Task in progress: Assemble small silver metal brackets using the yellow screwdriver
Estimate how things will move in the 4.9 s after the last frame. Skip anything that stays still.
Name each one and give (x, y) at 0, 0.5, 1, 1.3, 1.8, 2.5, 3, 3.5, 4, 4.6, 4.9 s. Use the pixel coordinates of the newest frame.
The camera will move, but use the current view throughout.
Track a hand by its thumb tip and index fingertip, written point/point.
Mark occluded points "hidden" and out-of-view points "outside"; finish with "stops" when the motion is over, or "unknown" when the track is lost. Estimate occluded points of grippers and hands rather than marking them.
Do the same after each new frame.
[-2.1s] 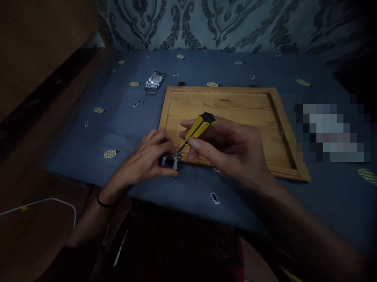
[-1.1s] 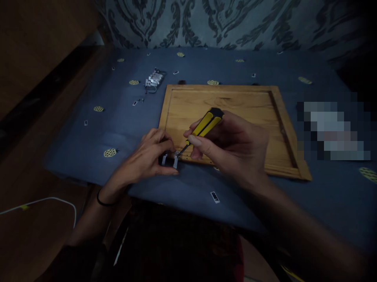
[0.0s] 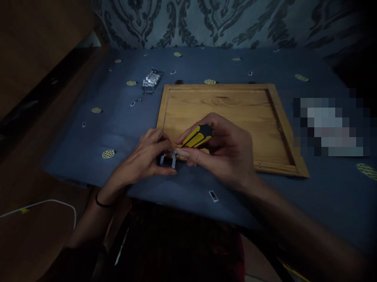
yellow and black screwdriver: (196, 137) (207, 124) (203, 126) (199, 129) (197, 127) (189, 130) (196, 131) (202, 123) (198, 126) stops
right hand: (170, 153)/(189, 145) (182, 134)/(199, 132) (177, 140)/(195, 134) (175, 140)/(193, 138) (181, 136)/(186, 130) (177, 145)/(175, 133) (177, 140)/(193, 137) (184, 130)/(202, 132) (182, 133)/(193, 129) (178, 139)/(192, 134) (179, 136)/(191, 132)

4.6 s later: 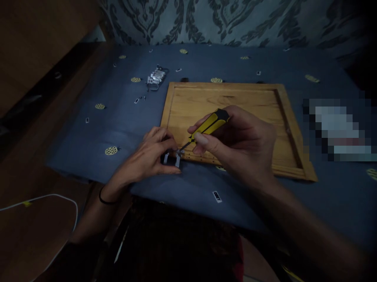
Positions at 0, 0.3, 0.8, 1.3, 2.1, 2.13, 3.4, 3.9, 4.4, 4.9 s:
yellow and black screwdriver: (206, 128) (207, 126) (200, 123) (218, 121) (208, 127) (208, 127) (206, 135) (214, 124) (209, 127) (208, 130)
right hand: (186, 138)/(200, 133) (187, 134)/(199, 130) (181, 133)/(188, 131) (198, 123)/(210, 127) (189, 133)/(200, 134) (189, 133)/(200, 134) (187, 142)/(198, 138) (194, 128)/(203, 129) (192, 134)/(196, 126) (189, 137)/(200, 136)

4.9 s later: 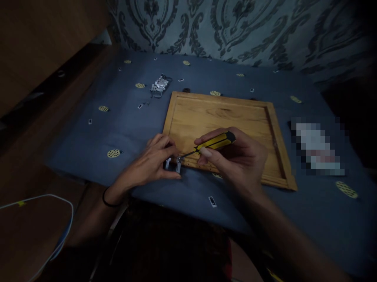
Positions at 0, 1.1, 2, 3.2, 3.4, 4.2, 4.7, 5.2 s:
yellow and black screwdriver: (211, 143) (206, 143) (214, 147) (210, 143) (211, 148) (221, 144) (213, 145) (213, 146)
right hand: (194, 148)/(203, 147) (195, 152)/(195, 137) (199, 149)/(205, 145) (200, 145)/(201, 136) (193, 153)/(205, 144) (205, 145)/(212, 143) (194, 153)/(206, 144) (193, 156)/(205, 145)

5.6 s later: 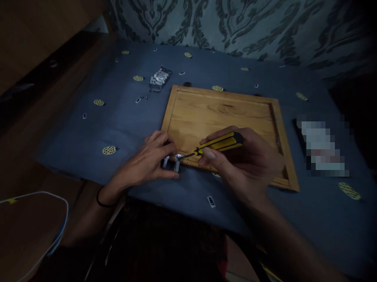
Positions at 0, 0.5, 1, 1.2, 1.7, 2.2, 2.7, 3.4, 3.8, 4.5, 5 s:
yellow and black screwdriver: (214, 145) (213, 147) (207, 146) (208, 152) (222, 138) (216, 142) (205, 149) (212, 148) (219, 144) (213, 145) (204, 153)
right hand: (197, 149)/(206, 143) (193, 153)/(202, 147) (189, 158)/(195, 147) (184, 161)/(204, 156) (195, 144)/(218, 141) (190, 148)/(210, 144) (187, 157)/(192, 152) (187, 152)/(202, 149) (193, 148)/(206, 150) (190, 150)/(202, 154) (188, 160)/(188, 155)

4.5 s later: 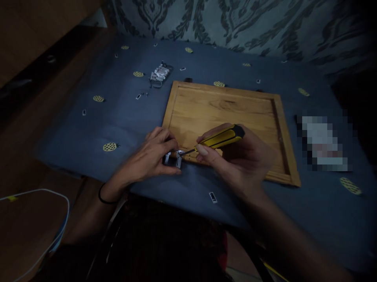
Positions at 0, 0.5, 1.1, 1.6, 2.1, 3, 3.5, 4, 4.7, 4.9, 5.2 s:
yellow and black screwdriver: (216, 140) (208, 147) (215, 145) (228, 137) (219, 139) (224, 140) (222, 138) (218, 140) (216, 145) (217, 143) (233, 132)
right hand: (192, 145)/(204, 149) (190, 155)/(190, 150) (187, 151)/(204, 149) (198, 140)/(211, 142) (194, 143)/(206, 143) (197, 141)/(203, 144) (195, 143)/(202, 147) (191, 145)/(198, 145) (186, 152)/(202, 153) (189, 146)/(204, 151) (197, 139)/(210, 139)

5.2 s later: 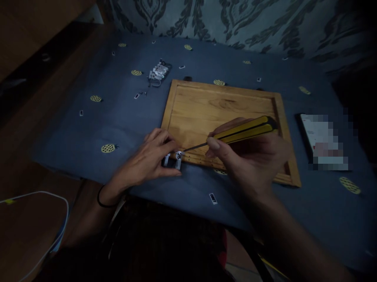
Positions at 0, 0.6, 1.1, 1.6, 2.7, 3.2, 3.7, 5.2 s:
yellow and black screwdriver: (234, 134) (221, 138) (215, 148) (221, 145) (222, 144) (219, 146) (229, 140) (222, 139)
right hand: (198, 141)/(211, 141) (192, 144)/(204, 145) (189, 154)/(195, 153) (188, 147)/(206, 151) (188, 148)/(204, 153) (186, 152)/(196, 150) (195, 143)/(205, 147) (194, 144)/(197, 132)

